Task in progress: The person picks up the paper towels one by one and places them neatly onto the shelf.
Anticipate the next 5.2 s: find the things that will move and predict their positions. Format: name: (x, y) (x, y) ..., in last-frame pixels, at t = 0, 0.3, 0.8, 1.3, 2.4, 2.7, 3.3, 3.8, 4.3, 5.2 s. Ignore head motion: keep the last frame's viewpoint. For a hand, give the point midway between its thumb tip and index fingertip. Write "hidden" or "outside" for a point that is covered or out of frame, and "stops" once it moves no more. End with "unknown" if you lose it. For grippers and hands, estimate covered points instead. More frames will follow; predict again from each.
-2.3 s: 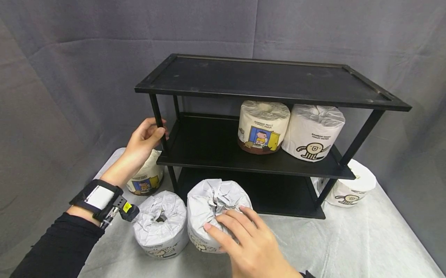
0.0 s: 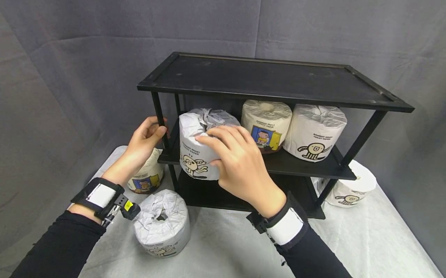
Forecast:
pale blue-gray wrapped paper roll: (208, 144) (205, 141) (204, 140) (203, 139) (204, 130) (204, 128) (204, 125) stops
right hand: (209, 147) (206, 143) (206, 139) (208, 138) (210, 129) (209, 127) (210, 123) (214, 118) (209, 124) (222, 165)

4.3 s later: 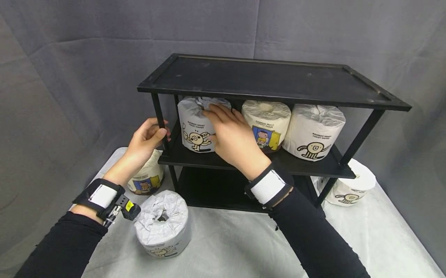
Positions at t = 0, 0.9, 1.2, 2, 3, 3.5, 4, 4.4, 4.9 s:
right hand: (209, 125) (222, 165) (234, 181) (277, 200) (337, 194) (347, 193) (351, 189) (351, 187) (349, 183)

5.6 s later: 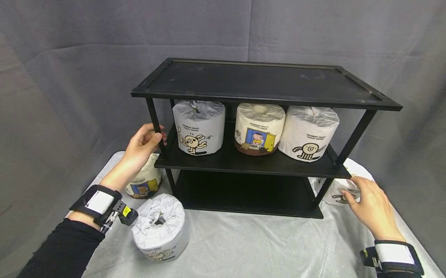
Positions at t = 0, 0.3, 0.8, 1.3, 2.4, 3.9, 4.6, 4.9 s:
white wrapped paper roll: (344, 182) (344, 182) (344, 182) (344, 182) (357, 196) (337, 221) (310, 210) (305, 203)
right hand: (341, 183) (339, 183) (341, 187) (341, 187) (350, 198) (339, 228) (311, 213) (306, 203)

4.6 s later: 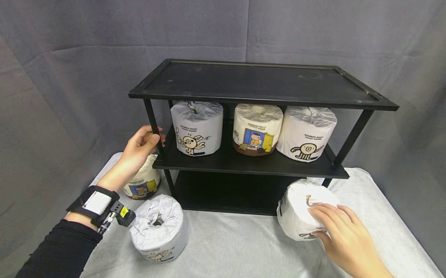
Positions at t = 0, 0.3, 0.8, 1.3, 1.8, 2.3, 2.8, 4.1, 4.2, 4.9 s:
white wrapped paper roll: (308, 210) (303, 203) (299, 194) (297, 191) (294, 190) (294, 188) (290, 185) stops
right hand: (310, 213) (304, 203) (300, 193) (297, 190) (294, 188) (294, 186) (291, 183) (302, 181) (304, 182) (329, 185)

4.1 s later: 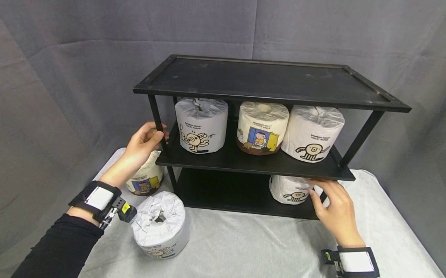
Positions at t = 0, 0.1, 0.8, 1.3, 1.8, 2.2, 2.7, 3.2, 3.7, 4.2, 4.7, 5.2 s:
pale blue-gray wrapped paper roll: (160, 225) (160, 225) (160, 225) (160, 225) (160, 225) (160, 225) (160, 225) (160, 225) (160, 225) (161, 224) (164, 220) (189, 214)
left hand: (169, 131) (170, 131) (170, 131) (163, 137) (150, 149) (155, 165) (166, 206) (166, 237) (169, 234) (170, 231) (172, 226) (193, 218)
right hand: (306, 182) (309, 183) (334, 186) (326, 185) stops

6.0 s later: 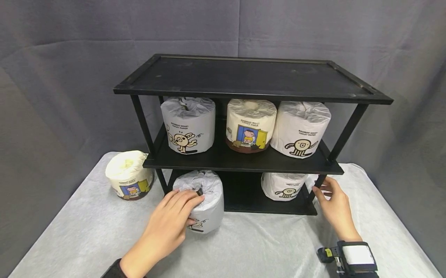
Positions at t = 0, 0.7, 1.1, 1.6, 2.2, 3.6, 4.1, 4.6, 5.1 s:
pale blue-gray wrapped paper roll: (198, 202) (217, 194) (223, 193) (226, 192) (232, 189) (241, 182) stops
left hand: (202, 203) (220, 191) (226, 191) (229, 190) (235, 185) (245, 178) (245, 179) (244, 183) (241, 196)

